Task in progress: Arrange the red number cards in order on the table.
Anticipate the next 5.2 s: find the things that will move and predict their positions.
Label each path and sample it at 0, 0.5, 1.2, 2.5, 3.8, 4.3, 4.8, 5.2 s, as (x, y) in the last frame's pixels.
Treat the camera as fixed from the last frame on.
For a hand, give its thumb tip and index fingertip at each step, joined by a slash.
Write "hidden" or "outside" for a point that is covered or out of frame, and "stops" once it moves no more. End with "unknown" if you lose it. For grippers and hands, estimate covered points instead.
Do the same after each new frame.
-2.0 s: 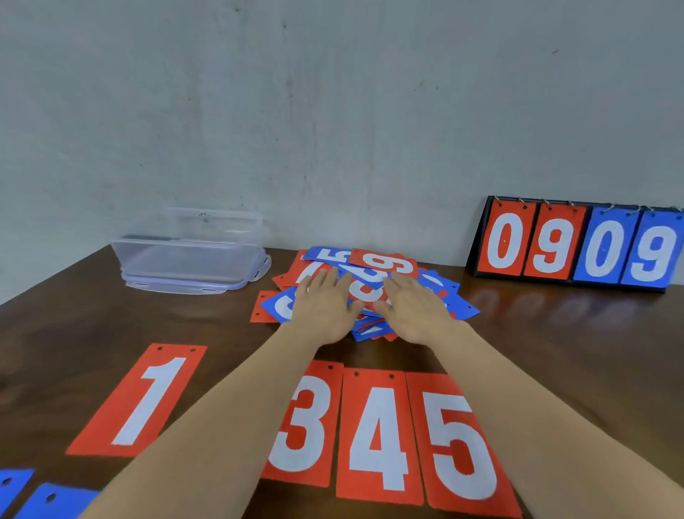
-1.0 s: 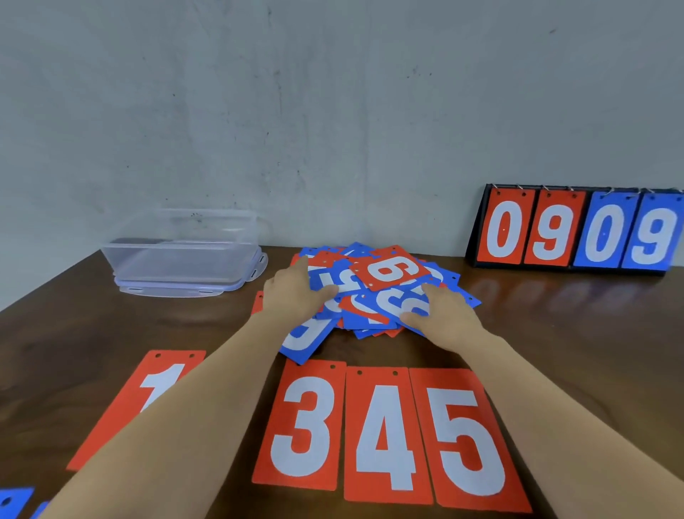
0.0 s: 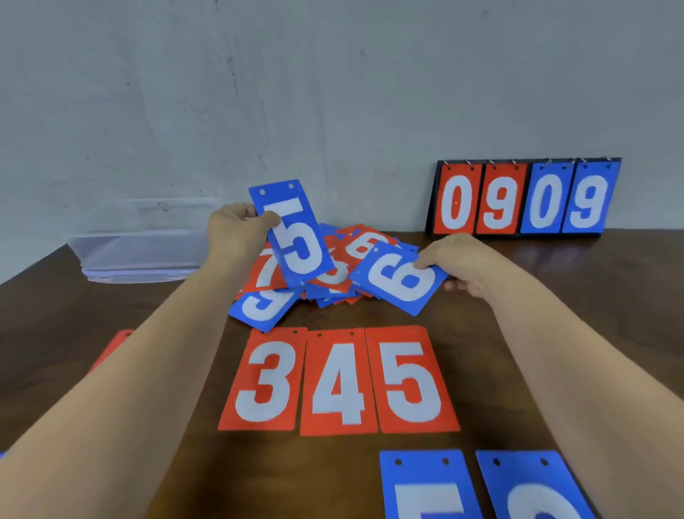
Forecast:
blue number 5 card: (292, 232) (413, 453) outside outside stops
blue number 6 card: (400, 277) (518, 357) outside outside stops
red number 7 card: (263, 272) (263, 272) (263, 272) (263, 272) (270, 257) (240, 235) (246, 242) (430, 288)
red number 8 card: (333, 272) (333, 272) (333, 272) (333, 272) (309, 272) (302, 269) (343, 251) (547, 286)
left hand: (275, 219)/(266, 227) (374, 343)/(370, 347) (419, 501)/(394, 457) (288, 332)/(288, 301) (278, 271)/(250, 263) (230, 246)/(223, 245) (242, 253)/(228, 234) (424, 299)/(422, 286)
right hand: (413, 264)/(418, 264) (554, 376)/(546, 363) outside (375, 331)/(379, 297) (294, 278)/(338, 254) (300, 275)/(333, 253) (353, 263)/(362, 260) (574, 298)/(578, 292)

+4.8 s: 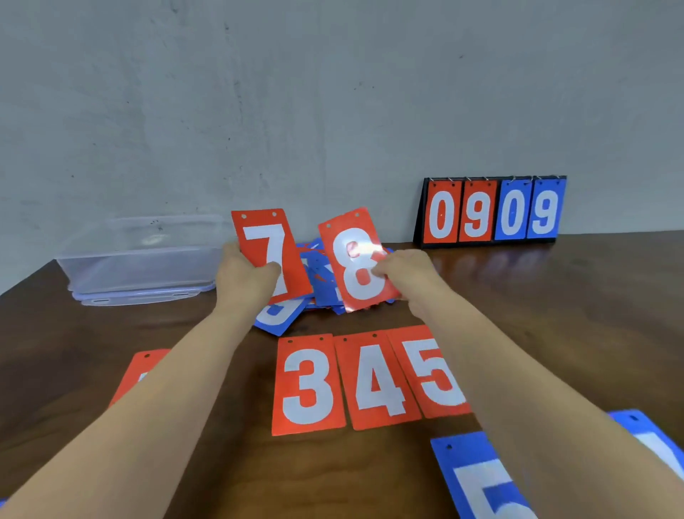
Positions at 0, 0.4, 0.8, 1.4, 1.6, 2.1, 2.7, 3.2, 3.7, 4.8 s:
red number 7 card: (270, 255) (452, 286) (547, 344) (566, 362) (573, 364) (567, 354) stops
red number 8 card: (358, 260) (540, 280) (600, 330) (604, 349) (606, 351) (607, 354) (622, 359) stops
red number 9 card: (364, 256) (364, 256) (364, 256) (364, 256) (364, 256) (364, 256) (364, 256) (363, 255) (365, 283) (403, 281)
left hand: (269, 265)/(252, 247) (447, 296)/(445, 284) (548, 347)/(517, 327) (590, 381)/(555, 339) (599, 383)/(564, 341) (552, 340)/(532, 302) (387, 316)/(366, 283) (309, 307)/(283, 277) (305, 285)/(282, 263) (354, 287)/(331, 265)
right hand: (375, 269)/(379, 266) (565, 286)/(564, 282) (629, 333)/(634, 331) (642, 364)/(621, 345) (644, 365)/(624, 347) (641, 368)/(616, 358) (454, 296)/(452, 269) (362, 275)/(369, 257) (368, 279)/(378, 277) (421, 279)/(431, 275)

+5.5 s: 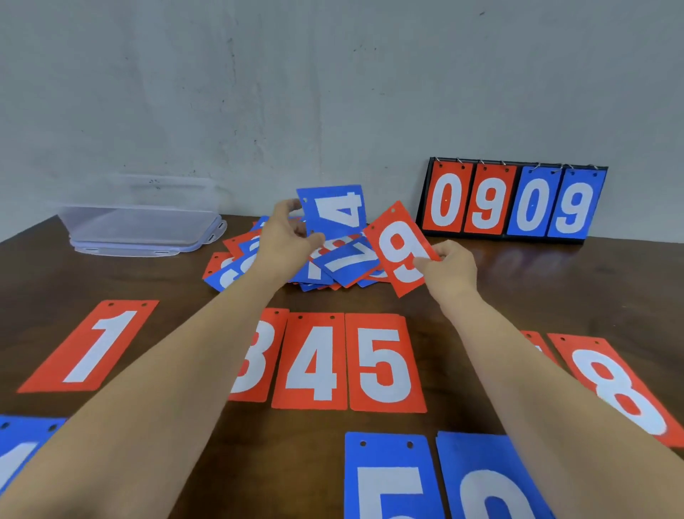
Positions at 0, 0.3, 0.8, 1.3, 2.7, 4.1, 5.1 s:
red number 9 card: (402, 248) (402, 246) (457, 287) (498, 344) (669, 372) (666, 389) (666, 389)
blue number 4 card: (332, 212) (310, 243) (280, 447) outside (286, 502) stops
blue number 7 card: (351, 260) (351, 260) (351, 260) (351, 260) (351, 260) (351, 260) (315, 256)
left hand: (319, 236)/(302, 206) (298, 211)/(294, 227) (267, 395)/(249, 411) outside/(325, 454) (596, 464)/(563, 390) (369, 326)/(349, 283) (317, 261)/(295, 231)
right hand: (413, 254)/(427, 248) (415, 249)/(431, 237) (481, 309)/(492, 301) (549, 406)/(561, 387) outside (413, 312)/(419, 288) (376, 261)/(390, 252)

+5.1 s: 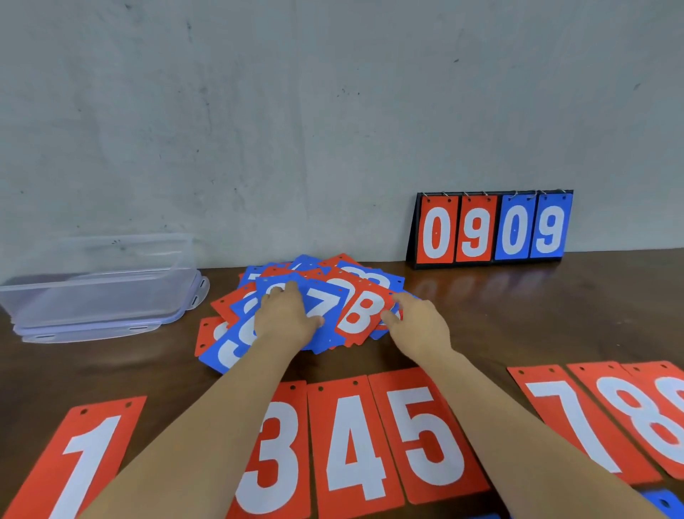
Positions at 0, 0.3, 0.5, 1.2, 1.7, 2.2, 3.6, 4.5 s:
blue number 7 card: (317, 307) (312, 309) (310, 305) (319, 300) (340, 312) (412, 355) outside outside
red number 8 card: (363, 311) (362, 314) (397, 317) (405, 314) (435, 297) (513, 297) (643, 386) (634, 415)
left hand: (321, 314)/(292, 283) (313, 315)/(280, 285) (313, 315)/(282, 290) (304, 291)/(290, 288) (326, 302)/(309, 287) (402, 351)/(393, 346) outside/(635, 503) (676, 508)/(616, 434)
right hand: (385, 307)/(396, 294) (358, 326)/(366, 301) (410, 324)/(405, 307) (398, 322)/(416, 290) (456, 296)/(456, 289) (537, 301)/(544, 296) outside (680, 396)/(657, 374)

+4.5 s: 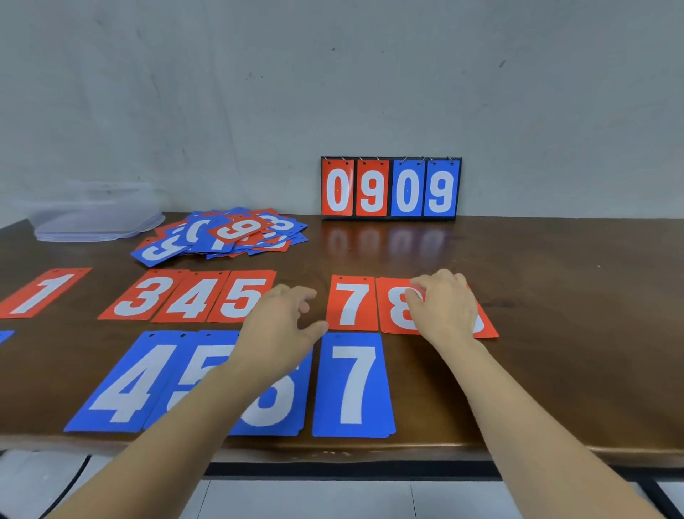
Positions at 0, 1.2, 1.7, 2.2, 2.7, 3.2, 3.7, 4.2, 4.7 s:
red number 9 card: (237, 229) (237, 229) (243, 237) (242, 230) (234, 206) (300, 201) (350, 230) (414, 278) (517, 299)
blue number 8 card: (280, 224) (285, 229) (294, 251) (302, 244) (305, 231) (291, 251) (317, 265) (326, 292) (405, 341)
left hand: (326, 316)/(316, 281) (234, 245)/(230, 229) (236, 238)/(220, 228) (231, 233)/(222, 221) (223, 214)/(222, 212) (270, 214)/(276, 228) (300, 248)/(296, 254) (304, 278)/(301, 286) (391, 322)/(373, 330)
right hand: (413, 283)/(415, 275) (261, 242)/(283, 230) (286, 246)/(325, 235) (296, 249)/(321, 231) (309, 205)/(315, 210) (292, 216)/(292, 220) (356, 230)/(353, 215) (425, 274)/(457, 248) (533, 293)/(544, 283)

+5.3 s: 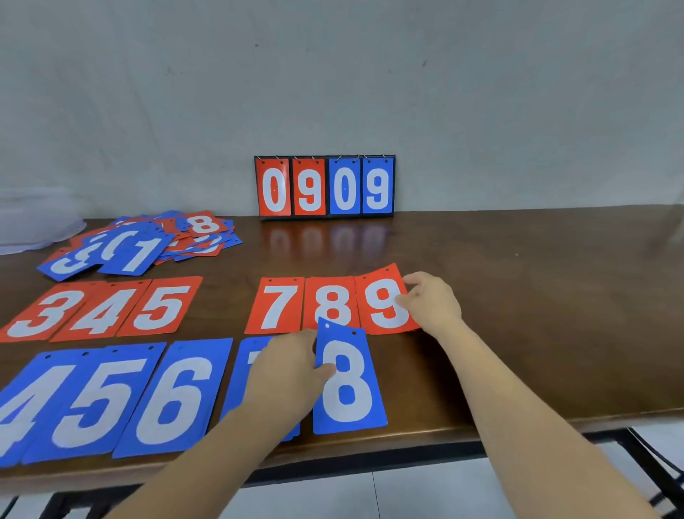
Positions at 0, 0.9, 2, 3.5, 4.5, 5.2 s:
red number 9 card: (385, 301) (388, 304) (366, 300) hidden hidden hidden
blue number 8 card: (346, 378) (349, 382) (358, 344) hidden hidden hidden
blue number 0 card: (118, 244) (118, 244) (118, 244) (117, 218) outside outside
blue number 1 card: (138, 254) (138, 254) (138, 254) (166, 233) (1, 213) outside
left hand: (336, 353)/(323, 348) (353, 375)/(355, 348) (170, 274)/(170, 249) (113, 226)/(111, 223) outside outside
right hand: (397, 294)/(406, 279) (396, 300)/(396, 291) (208, 259)/(222, 239) (171, 243)/(193, 212) (36, 225)/(32, 230) outside

